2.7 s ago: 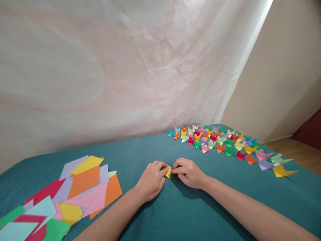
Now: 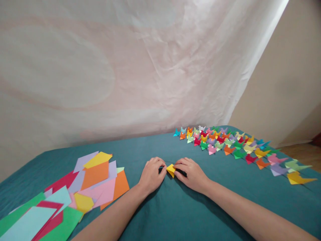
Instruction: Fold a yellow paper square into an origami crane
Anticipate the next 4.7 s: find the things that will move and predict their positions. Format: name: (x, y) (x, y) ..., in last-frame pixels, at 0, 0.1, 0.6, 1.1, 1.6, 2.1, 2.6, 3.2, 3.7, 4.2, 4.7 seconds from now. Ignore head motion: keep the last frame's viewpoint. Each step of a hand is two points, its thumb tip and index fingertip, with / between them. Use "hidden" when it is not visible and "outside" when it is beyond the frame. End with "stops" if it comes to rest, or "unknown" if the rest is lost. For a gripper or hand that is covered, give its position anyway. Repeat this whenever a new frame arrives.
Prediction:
left hand: (165, 167)/(167, 170) (166, 167)/(168, 170) (167, 167)/(170, 171) (168, 167)/(171, 171) (170, 169)/(172, 171) (172, 169)/(170, 167) (172, 170)/(171, 167) (172, 169)/(172, 166) stops
right hand: (176, 172)/(173, 170) (176, 171)/(173, 170) (174, 168)/(171, 168) (175, 167)/(171, 169) (175, 167)/(173, 171) stops

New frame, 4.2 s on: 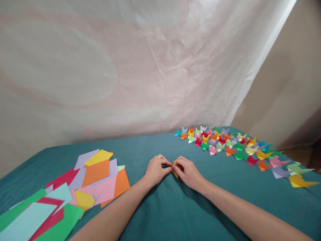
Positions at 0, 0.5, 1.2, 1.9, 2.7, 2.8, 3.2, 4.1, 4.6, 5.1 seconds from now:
left hand: (173, 168)/(173, 166) (171, 167)/(172, 167) (170, 167)/(172, 168) (170, 167)/(173, 167) (171, 167)/(170, 169) (171, 167)/(170, 169) (169, 167)/(170, 169) (166, 170)/(174, 168) (165, 169)/(174, 168) (163, 167)/(173, 167)
right hand: (174, 166)/(173, 169) (174, 166)/(173, 168) (175, 167)/(171, 169) (176, 169)/(172, 167) (178, 169)/(173, 168) (177, 169)/(173, 168) (177, 168)/(172, 168) (179, 170)/(172, 168) stops

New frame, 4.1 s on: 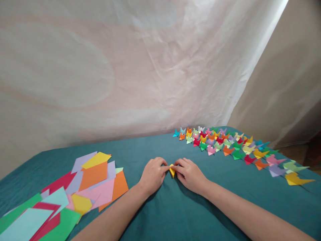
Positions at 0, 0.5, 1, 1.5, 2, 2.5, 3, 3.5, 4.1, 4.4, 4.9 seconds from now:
left hand: (165, 171)/(172, 169) (164, 171)/(173, 169) (161, 169)/(172, 168) (164, 170)/(173, 167) (162, 171)/(172, 168) (164, 171)/(174, 167) (169, 176)/(175, 171) (166, 181)/(177, 178) stops
right hand: (177, 171)/(171, 170) (179, 172)/(171, 170) (177, 173)/(170, 171) (177, 175)/(171, 172) (179, 177)/(171, 174) (191, 184)/(172, 179) (194, 185)/(173, 182) (190, 166)/(177, 168) (184, 168)/(176, 169) (184, 169)/(174, 167) (181, 172)/(170, 168)

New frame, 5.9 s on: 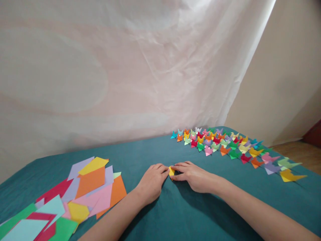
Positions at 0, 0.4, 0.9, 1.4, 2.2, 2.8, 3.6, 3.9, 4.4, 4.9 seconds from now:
left hand: (165, 179)/(173, 173) (165, 179)/(173, 173) (163, 179)/(173, 173) (171, 179)/(173, 174) (170, 175)/(172, 174) (168, 171)/(170, 171) (172, 179)/(173, 173) stops
right hand: (185, 179)/(169, 180) (189, 180)/(171, 185) (180, 176)/(171, 170) (176, 175)/(173, 174) (175, 175)/(171, 175) (175, 169)/(174, 171) (175, 169)/(176, 170) (176, 170)/(173, 170) (177, 174)/(169, 173) (176, 175)/(171, 174)

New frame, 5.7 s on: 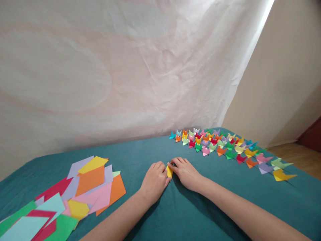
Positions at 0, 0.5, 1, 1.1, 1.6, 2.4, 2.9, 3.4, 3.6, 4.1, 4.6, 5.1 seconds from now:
left hand: (170, 179)/(168, 175) (170, 180)/(168, 177) (170, 179)/(168, 176) (170, 179)/(168, 176) (166, 176)/(167, 176) (166, 176)/(167, 174) (166, 176)/(167, 174) (166, 176)/(168, 173) (166, 176)/(169, 173) (167, 177)/(174, 171) stops
right hand: (173, 171)/(167, 167) (175, 172)/(166, 164) (177, 172)/(169, 170) (175, 174)/(169, 173) (176, 177)/(169, 176) (177, 176)/(171, 175) (177, 176)/(170, 174) (176, 177)/(171, 176) (176, 177)/(171, 176) (177, 177)/(171, 175) (178, 177)/(170, 175) (178, 172)/(170, 171)

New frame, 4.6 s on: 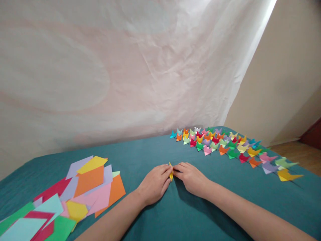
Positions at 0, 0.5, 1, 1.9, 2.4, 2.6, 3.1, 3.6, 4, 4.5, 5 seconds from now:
left hand: (171, 180)/(175, 171) (172, 180)/(176, 173) (170, 182)/(175, 176) (171, 183)/(174, 176) (171, 182)/(174, 175) (171, 182)/(174, 175) (168, 188)/(174, 182) (163, 181)/(173, 179) (162, 179)/(170, 172) (169, 183)/(175, 173) (171, 186)/(176, 174)
right hand: (179, 177)/(171, 174) (179, 172)/(171, 170) (177, 174)/(170, 171) (175, 169)/(169, 165) (179, 176)/(172, 171) (179, 177)/(172, 171) (180, 177)/(172, 171) (180, 176)/(171, 171) (181, 177)/(172, 172) (181, 176)/(172, 172) (187, 178)/(172, 170)

